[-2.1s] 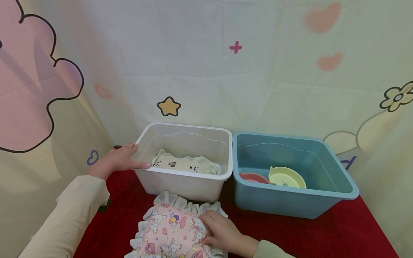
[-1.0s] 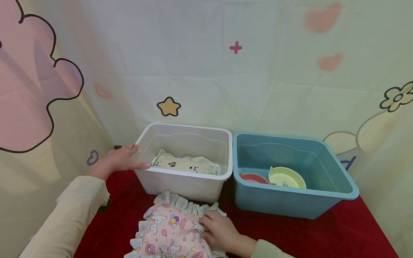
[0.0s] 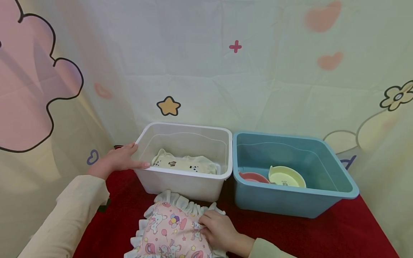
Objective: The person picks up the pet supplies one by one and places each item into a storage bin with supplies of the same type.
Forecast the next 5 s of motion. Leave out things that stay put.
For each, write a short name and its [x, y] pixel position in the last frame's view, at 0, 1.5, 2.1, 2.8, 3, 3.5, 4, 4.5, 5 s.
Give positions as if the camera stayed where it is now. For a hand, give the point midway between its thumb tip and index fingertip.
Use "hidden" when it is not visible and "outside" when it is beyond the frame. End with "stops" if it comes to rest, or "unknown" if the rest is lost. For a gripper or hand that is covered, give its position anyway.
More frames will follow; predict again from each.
pink ruffled pet pillow: [177, 236] [177, 234] [178, 234] [181, 233] [182, 232] [183, 231] [184, 229] stops
right hand: [203, 222] [204, 217] [206, 216] [209, 214] [209, 213] [210, 212] [212, 209] [213, 207] [214, 206]

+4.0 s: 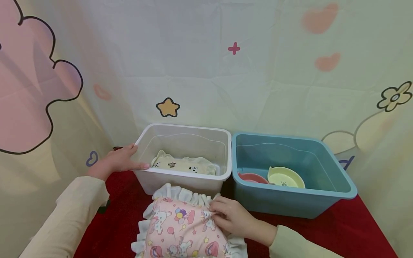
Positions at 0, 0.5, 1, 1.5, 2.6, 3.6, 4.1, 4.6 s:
pink ruffled pet pillow: [184, 230] [185, 228] [186, 228] [186, 225] [186, 218] [185, 205] [185, 199] [186, 189]
right hand: [211, 210] [213, 208] [213, 207] [215, 203] [217, 197] [218, 183] [218, 177] [218, 170]

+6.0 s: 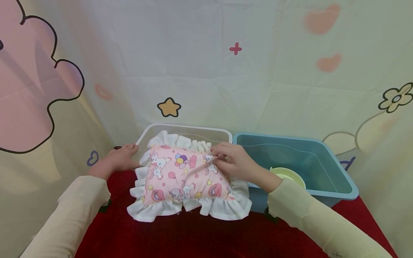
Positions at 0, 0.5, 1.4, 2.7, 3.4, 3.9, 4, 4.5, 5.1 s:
pink ruffled pet pillow: [184, 175] [184, 169] [184, 159] [184, 151] [187, 144] [190, 138] [190, 138] [190, 139] [185, 145]
right hand: [216, 157] [215, 152] [214, 144] [211, 137] [215, 132] [217, 128] [217, 128] [216, 129] [209, 132]

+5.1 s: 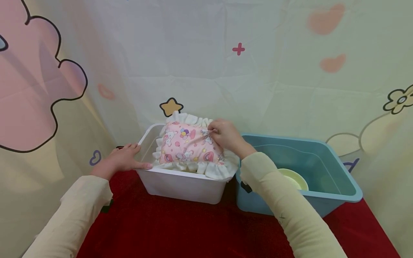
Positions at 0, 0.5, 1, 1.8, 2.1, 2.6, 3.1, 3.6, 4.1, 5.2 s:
pink ruffled pet pillow: [188, 145] [183, 147] [179, 149] [178, 155] [179, 156] [179, 157] [178, 159] [178, 160] [179, 162] [181, 164]
right hand: [212, 132] [207, 133] [202, 136] [199, 142] [200, 143] [200, 144] [199, 145] [199, 148] [199, 150] [202, 155]

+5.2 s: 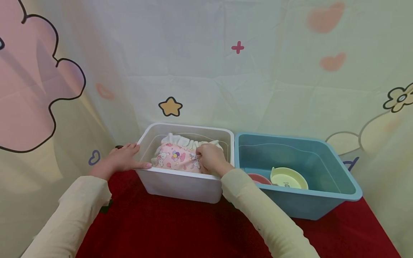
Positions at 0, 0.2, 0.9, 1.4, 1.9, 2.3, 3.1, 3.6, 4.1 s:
right hand: [201, 155] [203, 156] [205, 159] [205, 160] [204, 162] [198, 162] [196, 158] [199, 152] [211, 141]

